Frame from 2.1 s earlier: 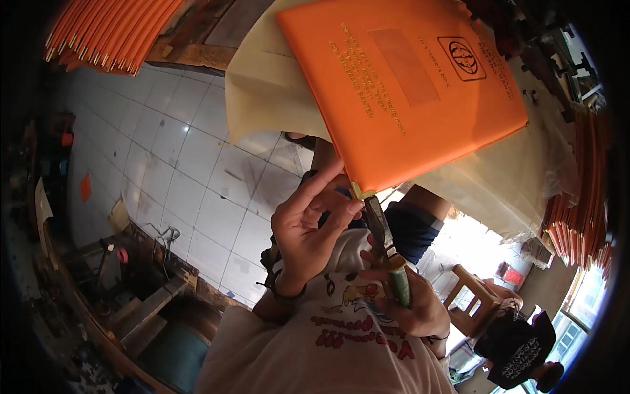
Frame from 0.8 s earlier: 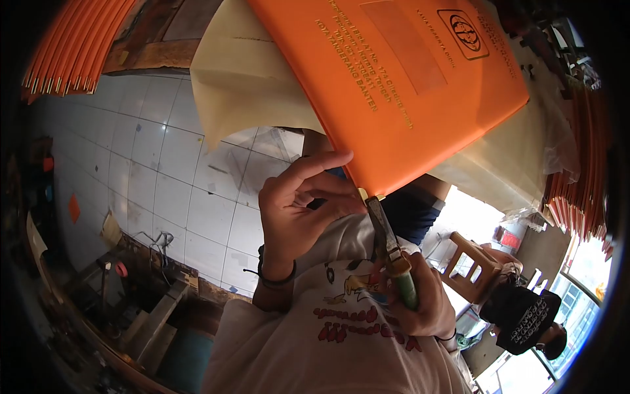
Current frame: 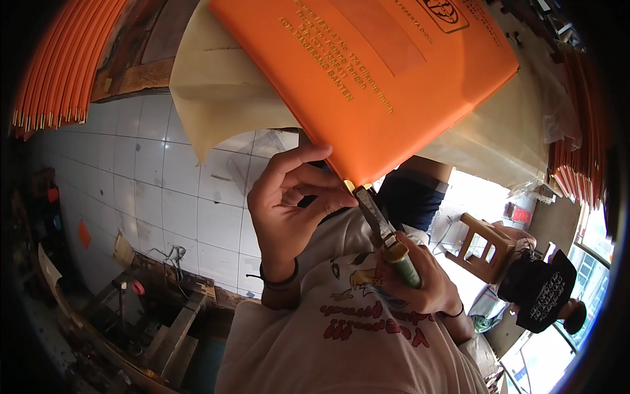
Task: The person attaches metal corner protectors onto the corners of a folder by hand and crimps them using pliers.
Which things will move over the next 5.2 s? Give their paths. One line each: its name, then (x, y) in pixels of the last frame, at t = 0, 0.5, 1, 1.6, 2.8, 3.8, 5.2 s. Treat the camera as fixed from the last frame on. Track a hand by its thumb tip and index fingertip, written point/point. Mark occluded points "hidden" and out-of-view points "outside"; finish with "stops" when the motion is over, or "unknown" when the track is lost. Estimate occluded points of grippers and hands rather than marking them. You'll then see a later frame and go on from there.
green and yellow handled pliers: (391, 244) (390, 245) (392, 244) (394, 243) (396, 238) (399, 234) (405, 228)
left hand: (349, 194)/(323, 144) (356, 205)/(326, 151) (359, 199)/(333, 148) (358, 201)/(333, 149) (360, 200)/(334, 149) (361, 197)/(335, 148) (357, 194)/(340, 166)
right hand: (391, 283)/(382, 245) (400, 289)/(369, 262) (400, 286)/(385, 257) (394, 285)/(386, 232) (396, 286)/(368, 255) (408, 275)/(394, 251) (411, 273)/(395, 242)

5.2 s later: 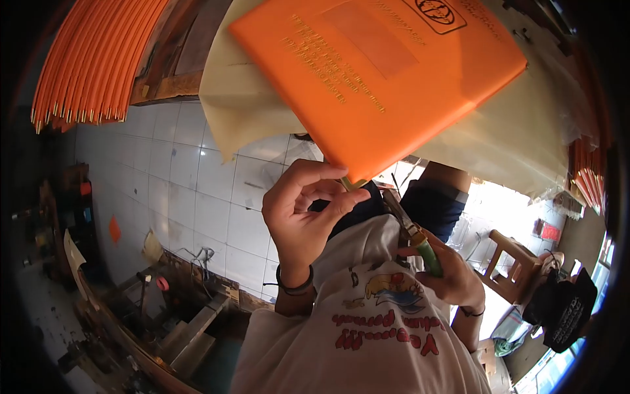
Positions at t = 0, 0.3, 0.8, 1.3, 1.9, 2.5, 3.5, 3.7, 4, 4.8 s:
orange folder with gold lettering: (379, 61) (380, 72) (382, 74) (377, 75) (378, 67) (379, 65) (380, 60) (382, 59) (386, 53) (382, 62)
green and yellow handled pliers: (414, 232) (433, 201) (425, 198) (427, 197) (425, 191) stops
left hand: (358, 191)/(339, 164) (367, 194)/(341, 173) (364, 194)/(328, 162) (357, 198)/(324, 182) (347, 188)/(346, 182) (356, 192)/(355, 185) (357, 191)/(356, 185) (346, 185)/(345, 188) (363, 185)/(352, 167) (366, 205)/(314, 106)
right hand: (419, 278)/(404, 245) (431, 234)/(421, 223) (428, 225)/(422, 223) (427, 224)/(421, 223) (429, 219)/(422, 220) (429, 220)/(419, 220) (430, 219)/(420, 218) (430, 219)/(420, 219) (431, 218)/(420, 218) (430, 213)/(419, 217)

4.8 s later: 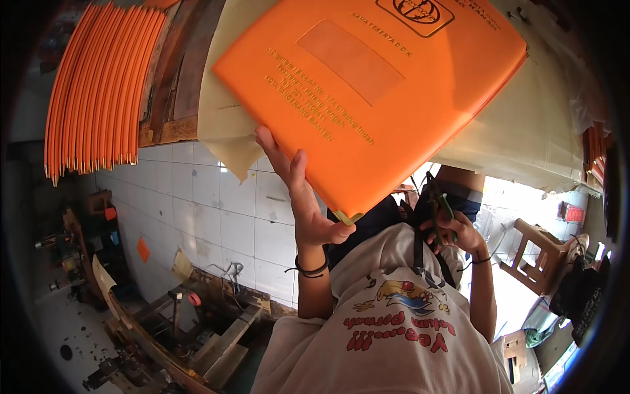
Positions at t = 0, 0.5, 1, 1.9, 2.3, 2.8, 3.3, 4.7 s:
orange folder with gold lettering: (369, 77) (366, 58) stops
green and yellow handled pliers: (438, 197) (439, 199) (441, 200) (440, 201) (441, 200) (443, 199) (446, 201) (473, 226)
left hand: (359, 235)/(295, 149) (328, 264)/(251, 199) (374, 276)/(318, 221) (385, 308)/(312, 243) (381, 245)/(345, 200) (386, 354)/(411, 339) (403, 364)/(408, 358) (535, 93)/(545, 61)
right hand: (443, 221)/(433, 224) (443, 218)/(433, 228) (444, 221)/(433, 225) (442, 219)/(430, 220) (444, 217)/(431, 218) (445, 217)/(437, 226) (446, 221)/(439, 232) (513, 240)/(480, 219)

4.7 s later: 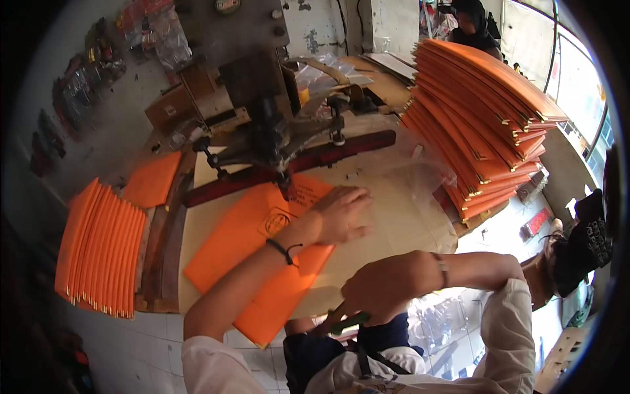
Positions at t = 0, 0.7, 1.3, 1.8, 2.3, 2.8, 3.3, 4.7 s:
green and yellow handled pliers: (330, 327) (313, 314) (293, 293) (299, 231) (289, 232) (291, 238) stops
left hand: (366, 227)/(369, 197) (354, 206)/(358, 192) (355, 210)/(357, 193) (354, 213)/(354, 196) (352, 211)/(354, 195) (351, 211)/(352, 195) (351, 213)/(353, 196) (352, 212)/(355, 190)
right hand: (367, 322)/(337, 322) (347, 311)/(343, 306) (333, 293)/(338, 285) (320, 272)/(339, 264) (312, 260)/(332, 265) (312, 271)/(327, 273) (310, 271)/(328, 275) (312, 270)/(325, 278)

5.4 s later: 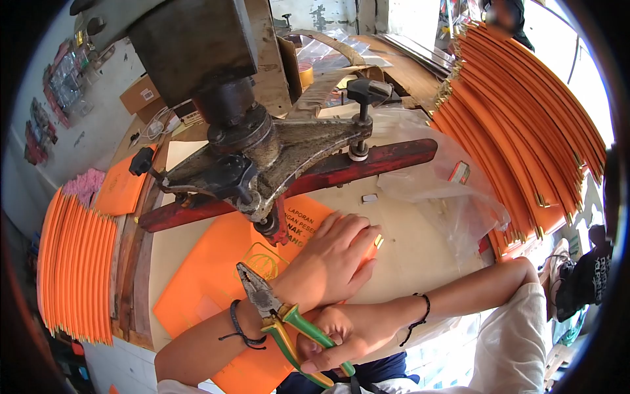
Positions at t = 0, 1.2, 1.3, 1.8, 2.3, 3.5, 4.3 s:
green and yellow handled pliers: (277, 314) (275, 316) (276, 317) (291, 317) (287, 302) (293, 293) (293, 301)
right hand: (307, 371)/(324, 368) (308, 372)/(325, 371) (307, 372)/(325, 370) (314, 375)/(326, 365) (313, 374)/(315, 372) (306, 364)/(331, 344) (304, 366)/(330, 347)

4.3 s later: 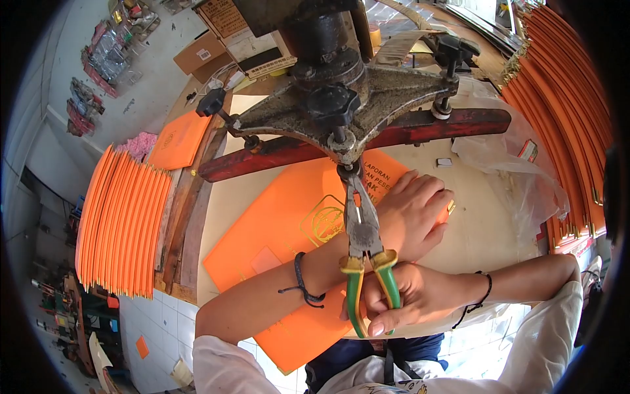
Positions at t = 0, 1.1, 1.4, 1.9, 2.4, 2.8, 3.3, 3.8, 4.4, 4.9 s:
green and yellow handled pliers: (367, 258) (361, 249) (359, 251) (357, 255) (351, 261) (350, 266) (360, 283) (351, 288) (350, 292) (340, 318)
left hand: (440, 224)/(452, 197) (439, 227)/(449, 199) (439, 227)/(449, 198) (438, 229)/(449, 199) (438, 228)/(447, 199) (436, 230)/(446, 201) (435, 224)/(446, 201) (434, 226)/(444, 202) (457, 260)/(454, 221) (451, 336)/(425, 302)
right hand: (367, 331)/(396, 312) (364, 321)/(392, 311) (364, 322)/(387, 316) (362, 322)/(389, 316) (363, 325)/(390, 315) (364, 338)/(388, 320) (371, 357)/(368, 329) (368, 353)/(360, 326) (367, 351)/(380, 327) (365, 366)/(380, 341)

